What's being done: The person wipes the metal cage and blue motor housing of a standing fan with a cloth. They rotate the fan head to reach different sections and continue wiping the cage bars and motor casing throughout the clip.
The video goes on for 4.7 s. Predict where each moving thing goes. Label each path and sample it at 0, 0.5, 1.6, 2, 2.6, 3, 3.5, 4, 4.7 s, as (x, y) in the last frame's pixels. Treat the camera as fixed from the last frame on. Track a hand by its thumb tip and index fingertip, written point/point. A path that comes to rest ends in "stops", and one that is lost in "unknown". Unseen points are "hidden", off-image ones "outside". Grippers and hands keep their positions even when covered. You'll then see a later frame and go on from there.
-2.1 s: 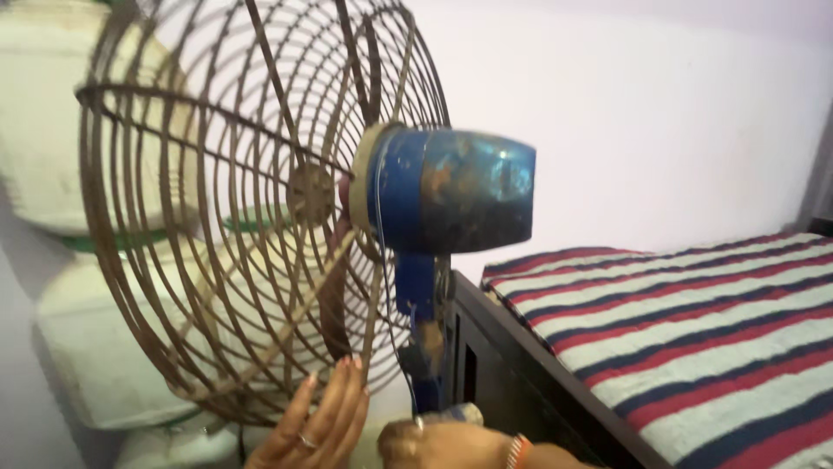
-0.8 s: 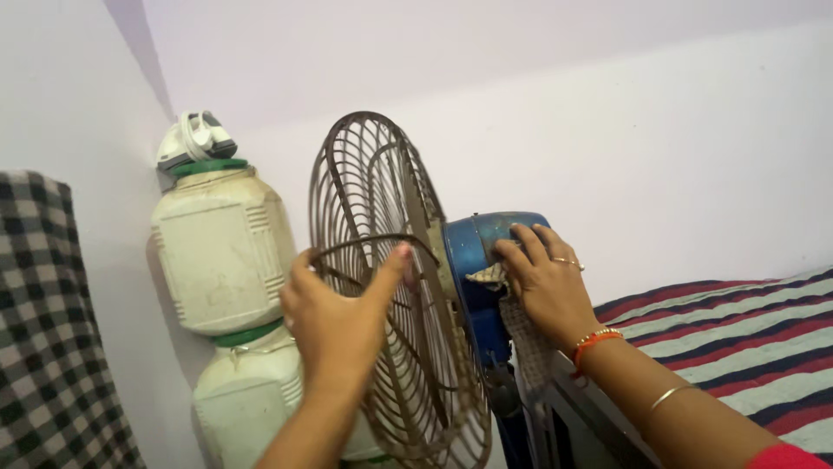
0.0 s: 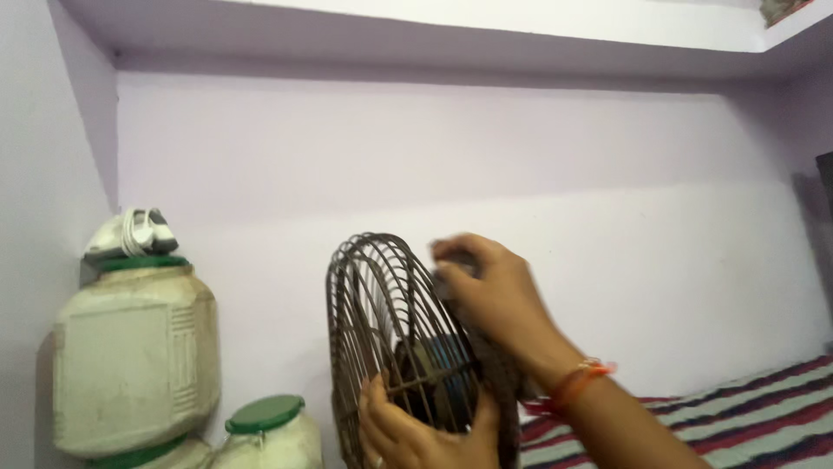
standing fan with metal cage and blue motor: (416, 371) (406, 380) (483, 358) (431, 354) (432, 297) (413, 295) (415, 311) (411, 313) (403, 306)
checkered cleaning cloth: (484, 332) (527, 359) (620, 308) (593, 336) (522, 234) (397, 228) (461, 283) (446, 280) (444, 284)
left hand: (486, 390)/(376, 381) (410, 416)/(322, 386) (402, 238)/(383, 258) (392, 240)/(347, 256) (397, 240)/(363, 250) (366, 237)/(350, 252) (360, 222)/(352, 232) (361, 231)/(366, 257) (356, 230)/(362, 258)
right hand: (444, 272)/(436, 259) (403, 346)/(416, 273) (582, 299)/(591, 253) (551, 295)/(563, 285) (520, 233)/(524, 208) (382, 220)/(383, 219) (398, 223)/(401, 217) (380, 223)/(386, 220) (368, 241)/(377, 244)

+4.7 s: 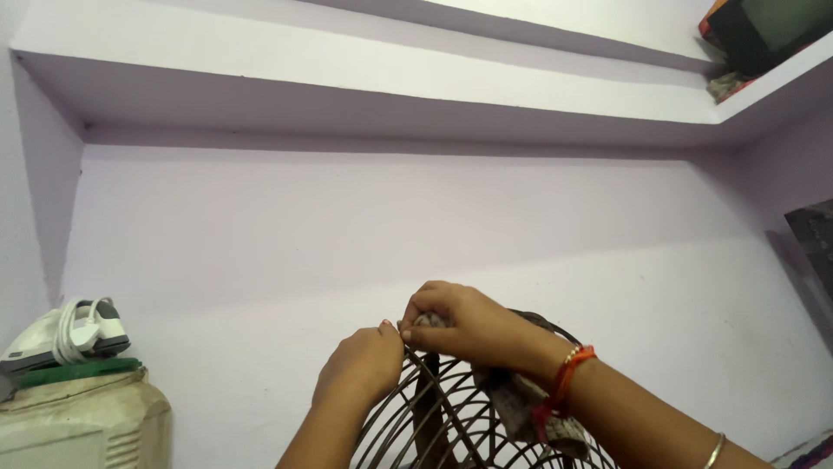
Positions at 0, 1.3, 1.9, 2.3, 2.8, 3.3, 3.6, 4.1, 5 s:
standing fan with metal cage and blue motor: (449, 423) (472, 438) (480, 398) (474, 413) (467, 406) (477, 437) (472, 457) (477, 415) (485, 436)
checkered cleaning cloth: (514, 395) (530, 379) (561, 390) (455, 310) (431, 319) (582, 434) (579, 421) (542, 338) (546, 327)
left hand: (382, 322)/(386, 356) (397, 329)/(394, 355) stops
right hand: (406, 341)/(415, 342) (419, 330)/(408, 321) (513, 299)/(507, 300) (451, 349)/(446, 337) (431, 366)/(424, 351) (535, 325)/(528, 318) (445, 360)/(437, 343) (536, 334)/(527, 314) (546, 345)/(539, 331)

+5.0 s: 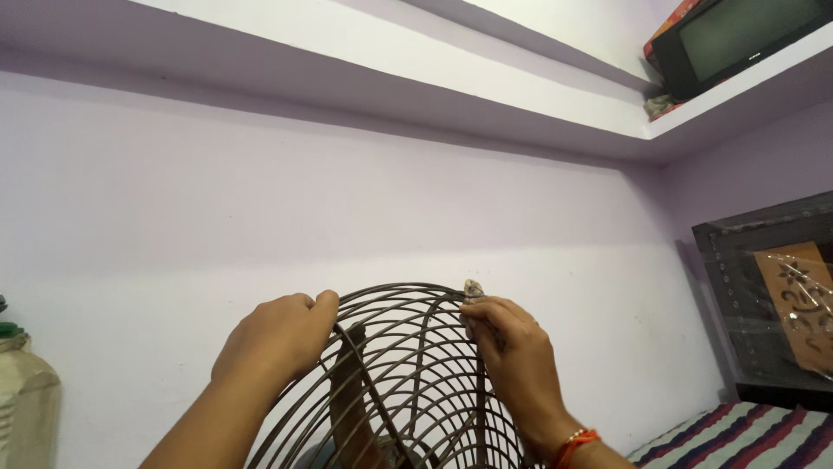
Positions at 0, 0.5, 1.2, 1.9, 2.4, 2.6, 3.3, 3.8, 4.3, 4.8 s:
standing fan with metal cage and blue motor: (404, 410) (390, 433) (395, 443) (389, 461) outside (388, 463) (391, 435) (390, 442) (392, 445) (405, 448)
checkered cleaning cloth: (474, 306) (379, 320) (480, 319) (399, 335) (420, 324) (475, 330) (386, 350) (404, 367) (413, 355) (485, 346)
right hand: (471, 323)/(466, 309) (386, 363)/(376, 353) (469, 342)/(466, 319) (405, 385)/(390, 367) (416, 369)/(406, 352) (462, 352)/(453, 333) (386, 407)/(379, 390) (404, 406)/(398, 392) (411, 399)/(404, 384) (469, 366)/(468, 351)

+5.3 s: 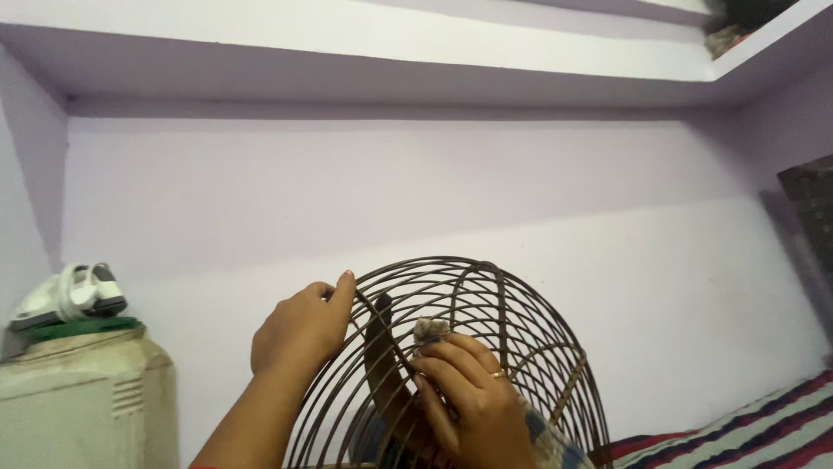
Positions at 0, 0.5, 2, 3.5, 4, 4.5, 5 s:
standing fan with metal cage and blue motor: (429, 410) (438, 418) outside outside outside outside (435, 460)
checkered cleaning cloth: (432, 334) (478, 315) (460, 363) outside outside (485, 404) (514, 387)
left hand: (346, 277)/(330, 298) (336, 281)/(318, 303) (290, 317)/(291, 345) (264, 349)/(268, 373) (263, 350)/(271, 371) (261, 353)/(263, 377) (259, 359)/(259, 378)
right hand: (428, 374)/(425, 360) (477, 365)/(459, 332) (459, 423)/(439, 390) (510, 420)/(500, 385) (492, 435)/(477, 403) (491, 461)/(465, 423) (512, 444)/(498, 401)

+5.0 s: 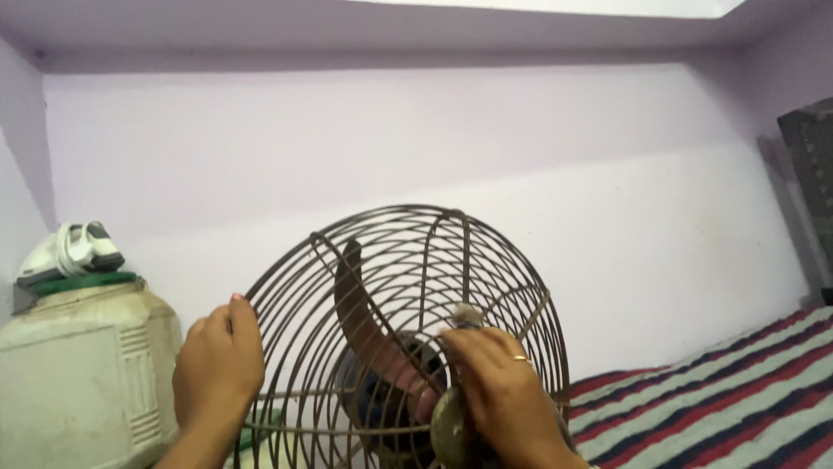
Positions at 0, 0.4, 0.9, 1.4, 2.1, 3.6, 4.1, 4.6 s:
standing fan with metal cage and blue motor: (401, 384) (400, 380) (399, 378) (402, 380) (431, 289) stops
checkered cleaning cloth: (466, 319) (442, 344) (457, 328) (472, 342) (545, 234) (524, 272) (548, 289) (566, 309)
left hand: (236, 300)/(241, 319) (236, 303)/(242, 323) (236, 301)/(240, 321) (236, 303)/(241, 326) (334, 219)/(301, 203) (391, 215)/(363, 237) stops
right hand: (462, 367)/(450, 331) (444, 390)/(428, 363) (454, 368)/(441, 343) (462, 384)/(454, 366) (527, 257)/(522, 239) (470, 212)/(460, 217) (504, 233)/(496, 236) (530, 261)/(520, 264)

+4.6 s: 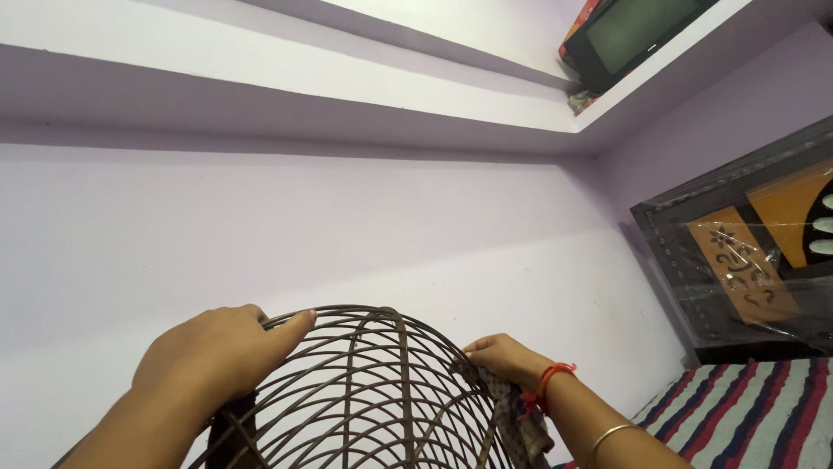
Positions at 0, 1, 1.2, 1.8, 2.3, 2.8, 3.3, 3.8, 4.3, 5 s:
standing fan with metal cage and blue motor: (351, 417) (352, 401) (353, 414) (348, 417) (348, 429) (346, 432) outside outside outside outside
checkered cleaning cloth: (514, 414) (492, 392) (464, 390) (471, 389) (516, 416) (504, 415) (483, 421) (522, 450) outside (471, 457)
left hand: (300, 319)/(258, 355) (299, 318)/(255, 358) (302, 320)/(259, 360) (299, 319)/(257, 358) (298, 320)/(258, 362) (299, 321)/(256, 359) (301, 325)/(255, 368) (303, 321)/(253, 367) (298, 320)/(249, 361) (296, 320)/(245, 375)
right hand: (469, 359)/(458, 363) (442, 316)/(434, 318) (400, 305)/(394, 300) (407, 315)/(399, 311) (467, 353)/(460, 349) (455, 342)/(443, 336) (413, 330)/(407, 316) (460, 352)/(457, 342) (488, 379)/(482, 372) (420, 344)/(412, 325)

